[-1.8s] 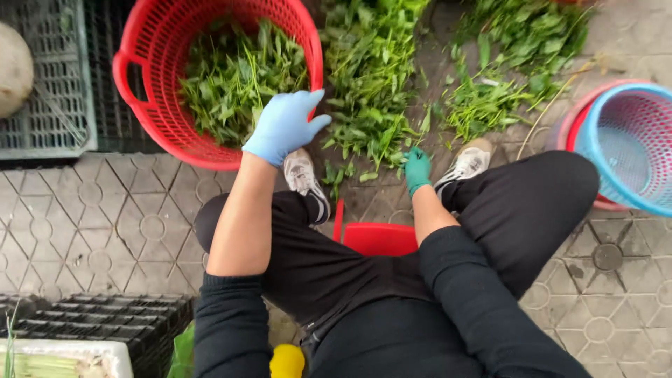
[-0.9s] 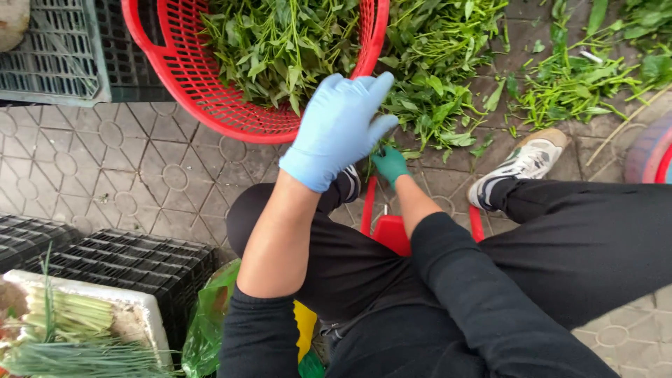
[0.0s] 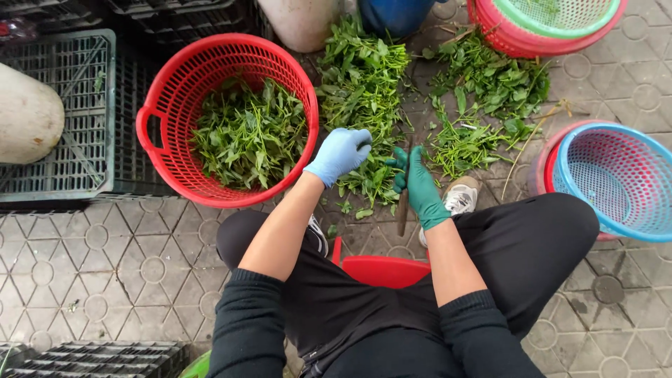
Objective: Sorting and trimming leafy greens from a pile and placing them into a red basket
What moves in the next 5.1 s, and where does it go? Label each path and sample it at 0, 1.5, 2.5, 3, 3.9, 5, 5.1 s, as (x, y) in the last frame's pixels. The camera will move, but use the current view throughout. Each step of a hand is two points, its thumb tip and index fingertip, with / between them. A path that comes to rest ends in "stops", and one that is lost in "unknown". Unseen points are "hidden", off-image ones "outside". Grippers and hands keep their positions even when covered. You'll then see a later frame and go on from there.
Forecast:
knife with wooden handle: (405, 189) (426, 179) (420, 206) (387, 200) (400, 201) (397, 192) (402, 178)
leafy green sprig: hidden (381, 155) (287, 107) hidden hidden hidden hidden
left hand: (368, 147)/(368, 144) (366, 148)/(370, 137) (296, 129)/(277, 111) (325, 162)/(318, 137) (369, 150)/(364, 151) (322, 155)/(312, 131) (330, 147)/(323, 127)
right hand: (414, 147)/(392, 151) (412, 157)/(411, 154) (421, 180)/(416, 189) (385, 206)/(389, 203) (398, 159)/(388, 154) (386, 195)/(390, 197) (389, 181)/(392, 181)

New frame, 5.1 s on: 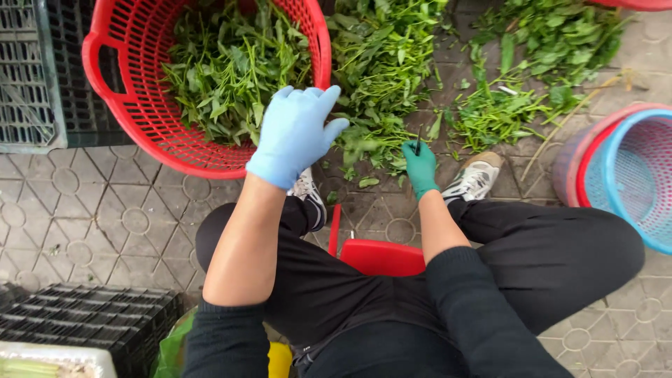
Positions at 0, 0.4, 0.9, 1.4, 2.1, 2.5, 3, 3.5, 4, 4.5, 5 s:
knife with wooden handle: (418, 146) (447, 151) (412, 185) (422, 182) (428, 141) (438, 142) (412, 186) (424, 171) (410, 145) (442, 169) (412, 177)
leafy green sprig: hidden (409, 139) (404, 137) (261, 56) hidden hidden hidden hidden hidden hidden hidden
leafy green sprig: hidden hidden hidden hidden hidden (352, 127) (372, 128) hidden hidden hidden hidden
leafy green sprig: hidden hidden hidden hidden hidden hidden hidden hidden hidden (397, 139) (387, 128)
left hand: (345, 123)/(337, 94) (409, 149)/(404, 134) (401, 140)/(397, 147) (317, 108)/(283, 71) (351, 136)/(346, 105) (391, 133)/(400, 130) (393, 127)/(390, 129) (320, 111)/(286, 71) (349, 153)/(340, 118) (388, 143)/(381, 132) (381, 131)/(374, 133)
right hand: (402, 149)/(405, 148) (423, 141)/(426, 136) (418, 137)/(416, 126) (430, 152)/(426, 154) (419, 141)/(424, 144) (417, 139)/(426, 133) (416, 139)/(411, 131) (434, 147)/(428, 142) (402, 148)/(406, 148) (418, 149)/(422, 144) (432, 137)/(412, 128)

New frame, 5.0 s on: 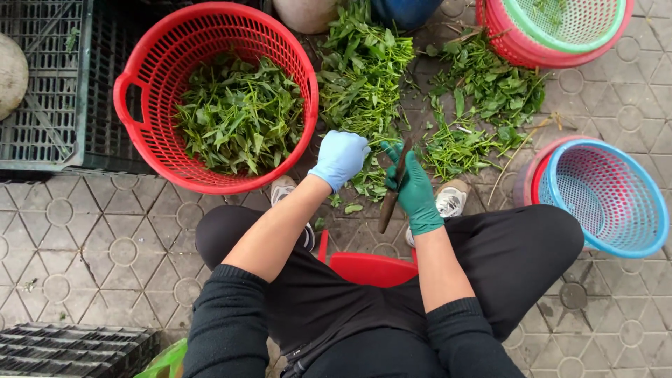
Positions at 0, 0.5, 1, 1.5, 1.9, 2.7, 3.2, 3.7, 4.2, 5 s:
knife with wooden handle: (396, 184) (415, 176) (381, 181) (405, 160) (424, 166) (386, 188) (393, 223) (402, 207) (406, 190) (397, 188)
leafy green sprig: (372, 145) (324, 120) hidden hidden hidden hidden hidden hidden hidden hidden
leafy green sprig: hidden hidden hidden (363, 155) (374, 149) (378, 148) hidden hidden hidden hidden
leafy green sprig: hidden hidden hidden hidden hidden hidden hidden (352, 151) (361, 138) (291, 113)
left hand: (367, 150)/(361, 152) (311, 139)/(302, 128) (325, 157)/(314, 130) (345, 143)/(343, 125) (358, 152)/(363, 133) (364, 149)/(366, 156) (297, 130)/(279, 111) (342, 140)/(339, 127) (358, 144)/(356, 143) (284, 117)/(276, 108)
right hand: (410, 147)/(392, 143) (447, 150)/(431, 155) (378, 186)/(383, 183) (389, 157)/(391, 156) (410, 142)/(412, 145) (394, 138)/(391, 146) (368, 203)/(369, 206) (372, 179)/(372, 169) (422, 148)/(398, 147) (418, 155)/(409, 157)

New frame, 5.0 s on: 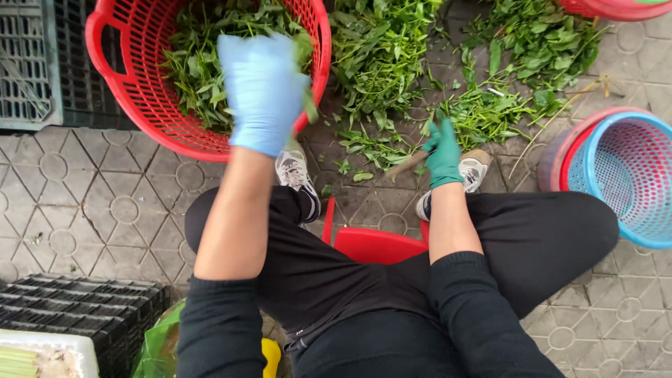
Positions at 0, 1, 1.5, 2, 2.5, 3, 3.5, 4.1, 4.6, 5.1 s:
knife with wooden handle: (418, 158) (398, 147) (437, 146) (401, 162) (417, 166) (414, 158) (406, 142) (430, 122) (435, 152) (424, 154)
leafy green sprig: hidden hidden (397, 132) (391, 118) (381, 107) (380, 143) hidden hidden hidden hidden
leafy green sprig: hidden hidden hidden hidden hidden hidden hidden (383, 110) (404, 114) (417, 88)
left hand: (297, 78)/(288, 67) (354, 127)/(345, 97) (390, 133)/(388, 128) (383, 118)/(377, 121) (377, 115)/(374, 118) (369, 146)/(365, 148) (318, 101)/(291, 75) (349, 97)/(345, 76) (394, 123)/(389, 112) (340, 95)/(330, 83)
right hand: (446, 122)/(435, 123) (391, 149)/(395, 147) (421, 139)/(424, 132) (394, 121)/(400, 120) (445, 116)/(419, 110) (450, 107)/(432, 114) (414, 92)/(414, 97) (413, 103)/(415, 99) (433, 118)/(433, 116) (453, 110)/(450, 115)

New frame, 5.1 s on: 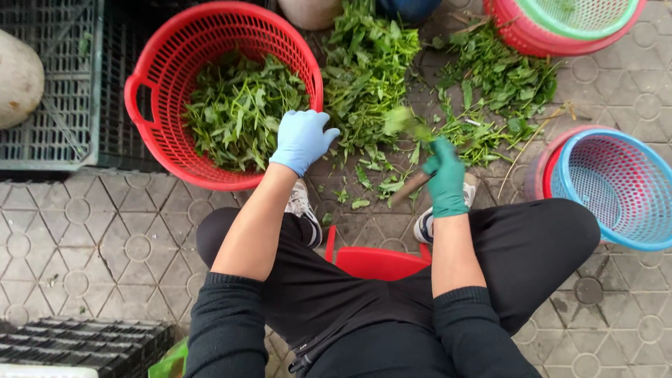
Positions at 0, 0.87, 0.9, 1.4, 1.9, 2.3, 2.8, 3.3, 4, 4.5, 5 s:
knife with wooden handle: (418, 181) (386, 119) (390, 121) (429, 170) (405, 187) (412, 175) (406, 175) (387, 170) (403, 174) (403, 188) (408, 187)
leafy green sprig: hidden hidden hidden (395, 144) (373, 134) (378, 152) (366, 161) hidden hidden hidden hidden
leafy green sprig: hidden hidden hidden hidden hidden hidden hidden hidden (377, 139) (382, 146) (382, 158)
left hand: (338, 131)/(330, 122) (340, 115)/(325, 105) (341, 115)/(326, 105) (378, 161)/(368, 145) (358, 144)/(355, 140) (376, 162)/(371, 160) (353, 169)/(352, 164) (312, 137)/(291, 113) (375, 149)/(369, 128) (375, 151)/(375, 155) (381, 160)/(382, 169)
right hand: (439, 140)/(437, 145) (377, 118)/(378, 111) (380, 118)/(381, 111) (439, 130)/(436, 123) (420, 138)/(399, 139) (445, 126)/(435, 144) (396, 144)/(402, 141) (369, 166)/(363, 152) (399, 134)/(392, 134) (411, 142)/(397, 141) (427, 136)/(415, 135)

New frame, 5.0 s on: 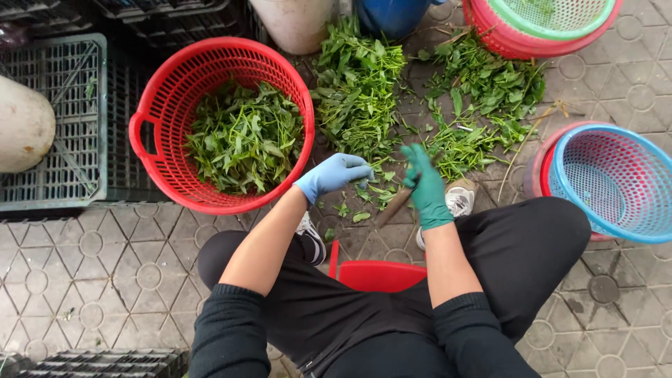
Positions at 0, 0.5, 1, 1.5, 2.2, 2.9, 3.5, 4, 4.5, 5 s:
knife with wooden handle: (402, 196) (402, 186) (408, 170) (390, 174) (389, 195) (382, 193) (402, 184) (408, 170) (405, 197) (388, 202)
leafy green sprig: (373, 171) (370, 173) (348, 156) (359, 174) hidden hidden hidden hidden hidden hidden
bunch of leafy greens: hidden hidden hidden hidden (368, 135) (369, 159) (370, 185) (370, 185) (370, 185) hidden
leafy green sprig: hidden hidden hidden hidden hidden hidden hidden (375, 169) (371, 152) (384, 156)
left hand: (372, 172)/(373, 181) (367, 165)/(368, 173) (344, 163)/(345, 170) (353, 177)/(353, 183) (321, 160)/(305, 142) (337, 165)/(323, 139) (331, 168)/(319, 146) (363, 155)/(359, 151) (366, 156)/(359, 154) (373, 165)/(370, 167)
right hand: (415, 146)/(404, 145) (400, 152)/(400, 161) (388, 152)/(396, 139) (374, 155)/(370, 157) (389, 150)/(390, 161) (379, 155)/(391, 162) (392, 183)/(396, 184) (391, 167)/(392, 165) (417, 153)/(395, 152) (395, 153)/(394, 152)

